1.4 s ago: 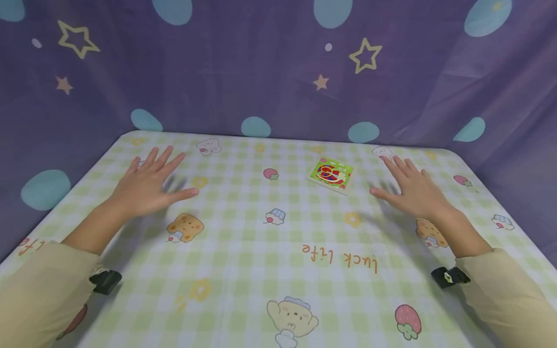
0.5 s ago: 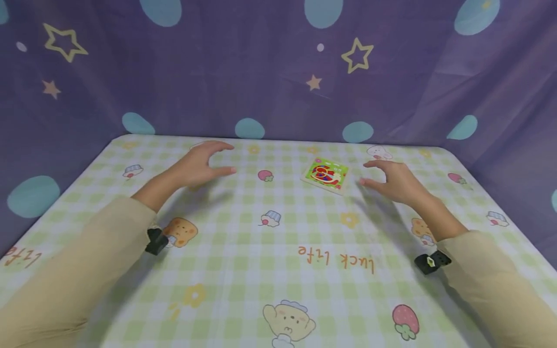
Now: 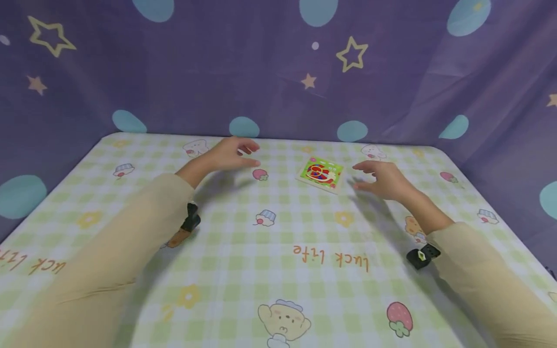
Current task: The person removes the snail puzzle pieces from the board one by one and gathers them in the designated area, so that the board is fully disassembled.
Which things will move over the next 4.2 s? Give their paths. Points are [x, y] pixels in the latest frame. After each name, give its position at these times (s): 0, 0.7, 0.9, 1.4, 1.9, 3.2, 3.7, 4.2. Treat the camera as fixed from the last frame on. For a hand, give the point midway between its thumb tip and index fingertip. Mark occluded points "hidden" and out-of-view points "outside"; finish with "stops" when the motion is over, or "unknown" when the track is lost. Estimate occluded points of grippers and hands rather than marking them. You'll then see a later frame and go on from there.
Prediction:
wooden snail puzzle board: [320, 174] [321, 173] [321, 174] [318, 176] [308, 182] [277, 219] [274, 225] [274, 225]
left hand: [252, 156] [302, 161] [307, 167] [302, 174] [291, 183] [258, 223] [255, 231] [254, 232]
right hand: [348, 177] [328, 177] [326, 178] [322, 180] [315, 187] [286, 225] [282, 231] [282, 231]

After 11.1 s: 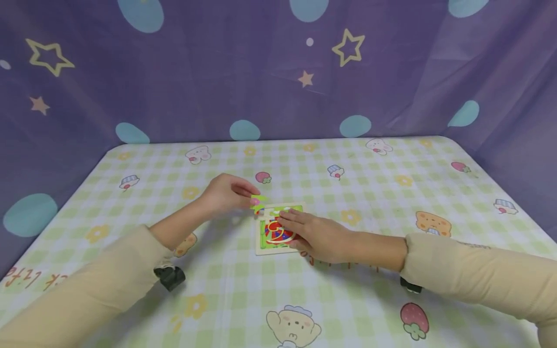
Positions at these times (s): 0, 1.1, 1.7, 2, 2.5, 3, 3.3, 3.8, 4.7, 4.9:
green puzzle piece with pink flower: [258, 203] [197, 203] [188, 206] [189, 206] [189, 208] stops
left hand: [251, 199] [192, 196] [183, 199] [183, 200] [183, 203] [183, 203] [184, 197] [211, 188] [259, 208] [265, 211]

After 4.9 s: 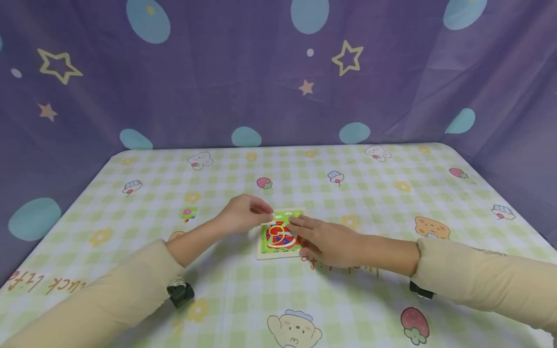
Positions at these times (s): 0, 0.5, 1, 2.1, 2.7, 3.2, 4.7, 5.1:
green puzzle piece with white clouds: [281, 217] [283, 216] [284, 217] [285, 215] [277, 209] [252, 203] [216, 211] [214, 213]
left hand: [266, 215] [269, 213] [270, 212] [273, 212] [263, 205] [241, 198] [203, 208] [203, 209]

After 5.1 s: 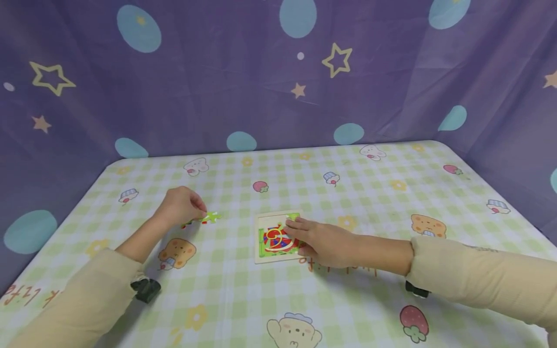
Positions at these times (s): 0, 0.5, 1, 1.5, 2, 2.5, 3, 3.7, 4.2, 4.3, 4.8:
green corner puzzle piece: [293, 217] [293, 217] [293, 217] [293, 217] [295, 218] [295, 218] [295, 217] [295, 216] [274, 210] [268, 211] [245, 212]
left hand: [199, 214] [206, 204] [246, 203] [277, 220] [283, 225] [284, 224] [286, 216] [288, 215] [266, 205] [259, 206] [238, 206]

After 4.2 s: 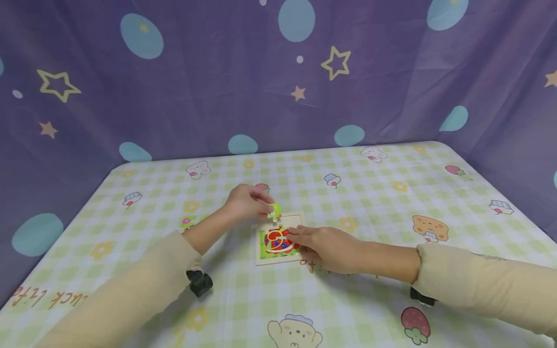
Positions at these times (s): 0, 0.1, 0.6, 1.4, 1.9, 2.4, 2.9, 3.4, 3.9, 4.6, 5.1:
green corner puzzle piece: [275, 212] [269, 213] [247, 214] [239, 217] [238, 221] hidden hidden hidden hidden hidden hidden
left hand: [266, 207] [260, 208] [239, 208] [232, 212] [243, 214] [255, 236] stops

